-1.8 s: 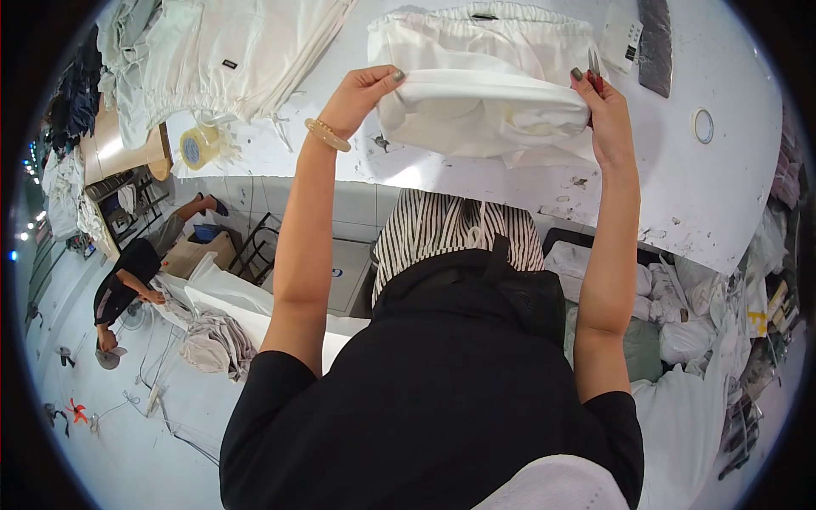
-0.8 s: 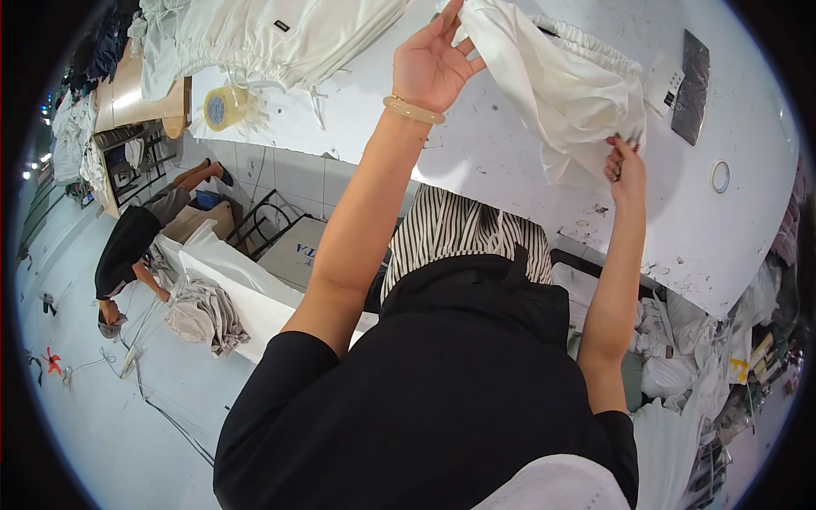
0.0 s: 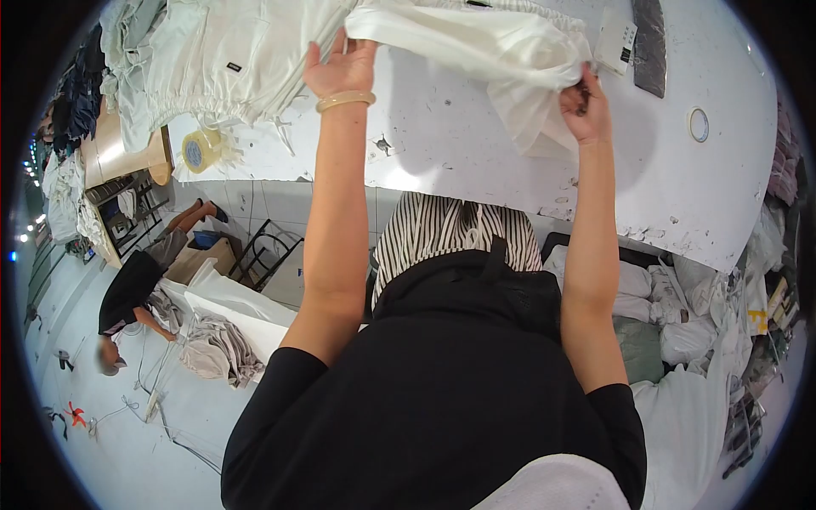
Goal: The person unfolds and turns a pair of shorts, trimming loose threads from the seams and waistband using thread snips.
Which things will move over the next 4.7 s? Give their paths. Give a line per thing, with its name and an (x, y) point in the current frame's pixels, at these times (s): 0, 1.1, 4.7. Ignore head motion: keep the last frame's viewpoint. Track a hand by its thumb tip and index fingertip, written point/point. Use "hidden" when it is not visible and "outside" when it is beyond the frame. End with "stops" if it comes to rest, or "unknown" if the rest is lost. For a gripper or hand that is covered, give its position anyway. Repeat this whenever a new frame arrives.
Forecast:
white drawstring shorts: (491, 57) (469, 46) (469, 46)
red-handled thread snips: (583, 92) (574, 54) (597, 112)
left hand: (311, 44)/(347, 23) (291, 57)/(304, 57) unknown
right hand: (587, 68)/(582, 70) (557, 57)/(567, 59) unknown

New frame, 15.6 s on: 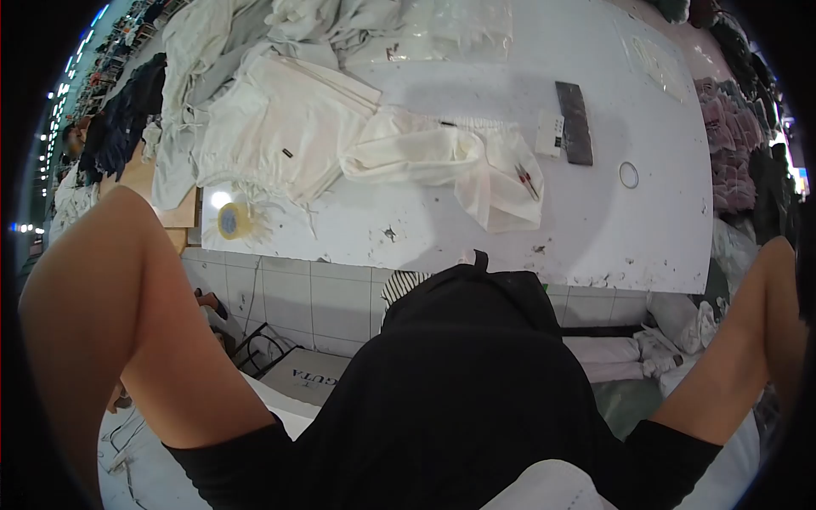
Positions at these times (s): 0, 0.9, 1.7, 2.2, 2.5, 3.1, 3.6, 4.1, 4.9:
white drawstring shorts: (446, 159) (434, 160) (446, 164) (448, 169) (447, 173) (443, 178) (433, 179) (438, 190) (438, 190)
red-handled thread snips: (525, 180) (525, 180) (525, 180) (525, 180) (525, 180) (525, 180) (525, 180) (523, 184) (556, 114)

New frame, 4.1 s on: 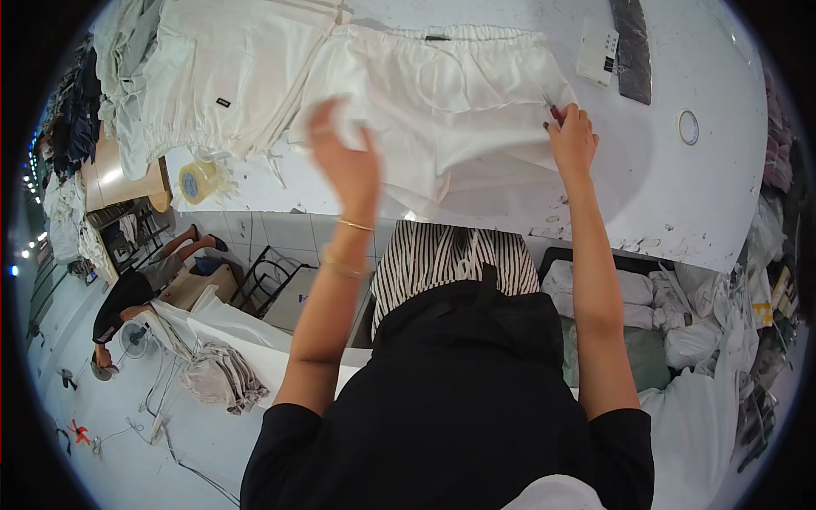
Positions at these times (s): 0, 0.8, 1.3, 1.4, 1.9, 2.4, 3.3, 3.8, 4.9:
red-handled thread snips: (556, 113) (619, 33) (589, 122) (583, 113) (531, 71) (538, 68) (548, 70) (538, 76) (543, 86)
left hand: (360, 126)/(345, 99) (498, 156)/(502, 129) (517, 93)/(517, 88) (497, 87)/(498, 83) (463, 71)/(466, 66) (469, 71)/(470, 64) (463, 67)/(469, 59) (477, 86)/(480, 73) (460, 90)/(466, 75)
right hand: (559, 125)/(567, 118) (611, 38)/(599, 33) (586, 130)/(583, 125) (575, 120)/(579, 111) (523, 87)/(535, 56) (537, 84)/(544, 54) (536, 86)/(551, 54) (532, 94)/(546, 60) (533, 89)/(546, 68)

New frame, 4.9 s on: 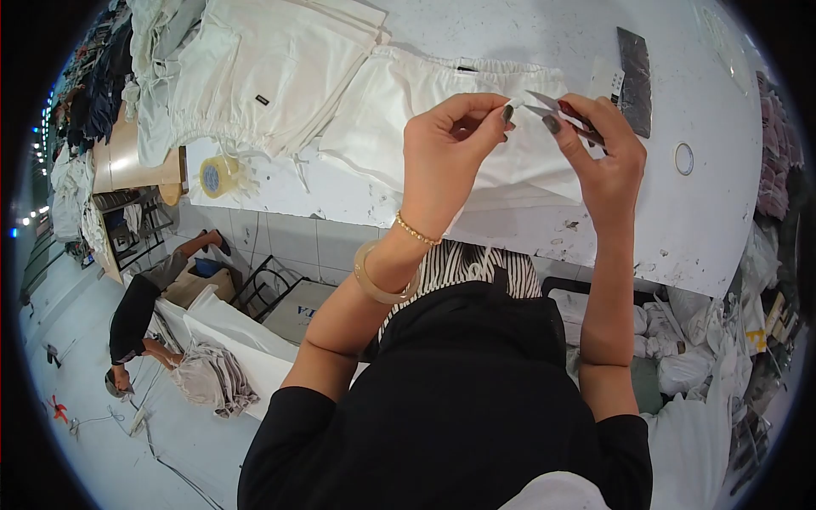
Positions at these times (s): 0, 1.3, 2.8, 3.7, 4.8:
red-handled thread snips: (565, 116) (572, 111) (513, 56) (516, 90) (603, 192)
left hand: (503, 114)/(506, 103) (510, 121)/(523, 123) (471, 92)/(476, 86) (473, 90)/(485, 84) (360, 142)/(364, 134)
right hand: (557, 118)/(567, 103) (556, 107)/(571, 99) (503, 69)/(496, 72) (509, 98)/(515, 79) (588, 193)/(592, 200)

